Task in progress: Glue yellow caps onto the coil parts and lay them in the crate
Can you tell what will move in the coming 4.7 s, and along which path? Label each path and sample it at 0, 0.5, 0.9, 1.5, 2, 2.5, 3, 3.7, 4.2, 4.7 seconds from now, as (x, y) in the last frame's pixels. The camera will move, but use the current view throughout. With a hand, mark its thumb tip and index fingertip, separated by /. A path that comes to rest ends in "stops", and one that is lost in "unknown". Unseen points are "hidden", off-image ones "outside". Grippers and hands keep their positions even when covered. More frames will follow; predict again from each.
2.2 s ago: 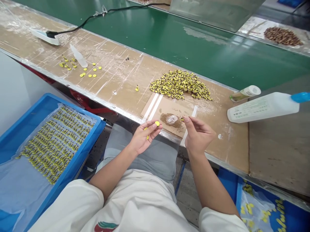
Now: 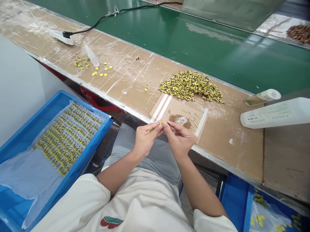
yellow round cap: (161, 123) (151, 117) (148, 115) (140, 111) (140, 104) (138, 102) (142, 96) (146, 93) stops
yellow and black coil part: (163, 123) (153, 117) (149, 115) (141, 111) (141, 103) (138, 101) (143, 94) (147, 91) (149, 89) (149, 89)
handful of yellow caps: (149, 131) (141, 125) (137, 124) (130, 119) (127, 114) (126, 110) (124, 110) (122, 111) (127, 112) (145, 121)
left hand: (164, 126)/(164, 120) (152, 120)/(152, 117) (148, 118)/(149, 115) (141, 113)/(142, 112) (137, 107)/(139, 104) (136, 104)/(137, 100) (132, 100)/(135, 99) (120, 101)/(128, 98) (122, 102)/(133, 100) (145, 111)/(151, 110)
right hand: (165, 126)/(168, 121) (156, 117)/(158, 114) (152, 115)/(155, 113) (143, 111)/(146, 109) (143, 102)/(147, 101) (141, 101)/(145, 99) (145, 93)/(149, 91) (147, 91)/(151, 88) (131, 122)/(130, 117) (156, 122)/(160, 116)

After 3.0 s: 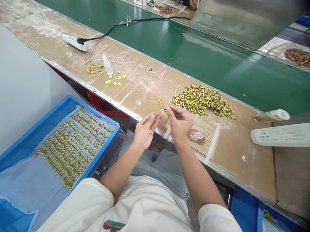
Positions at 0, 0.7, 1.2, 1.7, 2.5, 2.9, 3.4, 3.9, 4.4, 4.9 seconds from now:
yellow round cap: (163, 111) (162, 106) stops
yellow and black coil part: (165, 110) (164, 104) (164, 101) stops
yellow round cap: hidden hidden hidden (176, 139) (188, 142) (179, 136) (180, 133) (179, 132) (182, 134) (182, 135)
yellow and black coil part: hidden hidden hidden hidden hidden hidden hidden (214, 116) (217, 126) (205, 137)
handful of yellow caps: (144, 125) (141, 125) (147, 127) (166, 138) (178, 147) (170, 142) (170, 139) (169, 138) (171, 139) (171, 141)
left hand: (153, 115)/(155, 113) (139, 114)/(148, 112) (143, 116)/(155, 115) (166, 127)/(173, 127) (188, 143)/(188, 137) (179, 136)/(179, 132) (179, 134)/(179, 130) (179, 135)/(178, 129) (182, 137)/(181, 131) (182, 138)/(182, 133)
right hand: (168, 109)/(170, 106) (163, 104)/(167, 100) (150, 137)/(149, 131) (181, 140)/(182, 134) (218, 147)/(214, 141) (209, 115)/(210, 113) (212, 118)/(209, 113) (214, 117)/(213, 115) (221, 128)/(221, 124) (208, 139)/(210, 136)

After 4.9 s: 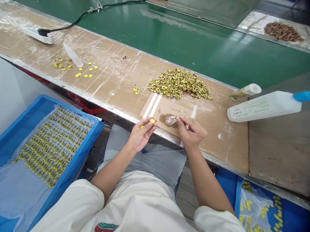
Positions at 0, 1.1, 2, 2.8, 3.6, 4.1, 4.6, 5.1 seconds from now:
yellow round cap: (152, 121) (152, 121) (156, 125) (156, 125) (151, 126) (145, 122) (144, 122) (140, 122)
yellow and black coil part: (176, 119) (176, 119) (162, 125) (158, 125) (153, 126) (146, 122) (145, 122) (141, 122)
handful of yellow caps: (142, 128) (141, 127) (144, 131) (144, 131) (140, 134) (135, 130) (132, 128) (128, 129)
left hand: (152, 123)/(152, 118) (151, 123)/(152, 118) (156, 126)/(158, 122) (156, 126)/(158, 123) (154, 129)/(153, 123) (146, 125)/(145, 124) (145, 124)/(144, 122) (141, 124)/(141, 121)
right hand: (178, 121)/(180, 118) (178, 122)/(180, 117) (165, 127)/(169, 123) (162, 128)/(165, 124) (156, 127)/(158, 124) (149, 123)/(151, 120) (149, 121)/(151, 118) (144, 121)/(147, 118)

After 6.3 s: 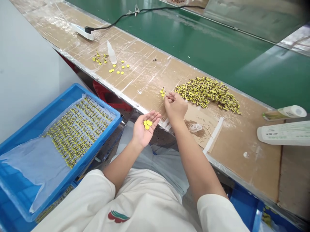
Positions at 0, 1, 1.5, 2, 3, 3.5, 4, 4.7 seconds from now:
yellow and black coil part: hidden hidden hidden hidden (219, 107) (215, 108) (218, 116) (202, 127)
handful of yellow caps: (148, 124) (148, 125) (157, 136) (159, 134) (157, 128) (159, 134) (159, 130) (159, 130)
left hand: (148, 114)/(154, 112) (146, 114)/(156, 112) (165, 127)/(168, 122) (166, 126)/(168, 123) (165, 124)/(165, 119) (167, 124)/(167, 120) (169, 126)/(169, 121) (170, 128)/(170, 122)
right hand: (167, 97)/(169, 93) (153, 128)/(150, 122) (169, 128)/(170, 123) (202, 134)/(198, 130) (221, 108)/(220, 106) (216, 110)/(215, 109) (222, 116)/(224, 112) (205, 127)/(206, 125)

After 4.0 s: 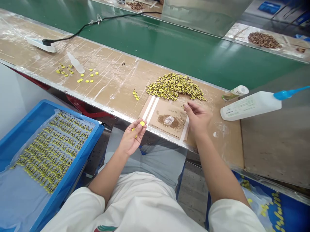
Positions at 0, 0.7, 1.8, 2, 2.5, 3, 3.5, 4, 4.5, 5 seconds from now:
yellow round cap: (142, 123) (143, 124) (150, 125) (153, 127) stops
yellow and black coil part: (184, 106) (172, 119) (175, 121) (162, 125) (156, 127) (154, 127) stops
handful of yellow caps: (133, 131) (134, 131) (139, 131) (141, 133) stops
left hand: (142, 126)/(141, 120) (143, 127)/(142, 121) (148, 125)/(150, 122) (152, 128)/(155, 124) (152, 128)/(155, 124) (151, 129)/(153, 125) stops
right hand: (186, 106)/(187, 102) (174, 119)/(175, 117) (178, 121)/(181, 118) (165, 126)/(168, 123) (159, 127)/(163, 124) (157, 129)/(160, 125) (156, 130)/(159, 126) (158, 127)/(161, 124) (157, 127)/(161, 125) (156, 130)/(159, 126)

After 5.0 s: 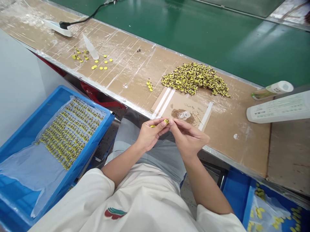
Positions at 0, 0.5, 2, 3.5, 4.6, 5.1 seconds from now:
yellow round cap: (166, 121) (165, 121) (144, 113) (142, 90) stops
yellow and black coil part: (168, 121) (166, 121) (146, 113) (144, 90) (145, 87) (145, 87)
yellow round cap: hidden hidden hidden hidden (122, 108) (133, 109)
handful of yellow caps: (152, 126) (152, 127) (133, 122) (130, 105) (122, 105) (126, 110)
left hand: (166, 123)/(167, 119) (165, 122)/(166, 119) (145, 117)/(146, 114) (131, 91)/(139, 92) (120, 95)/(130, 94) (128, 101)/(134, 101)
right hand: (172, 124)/(175, 120) (170, 123)/(174, 119) (149, 112)/(152, 110) (146, 90)/(151, 89) (129, 115)/(129, 108) (134, 109)/(140, 107)

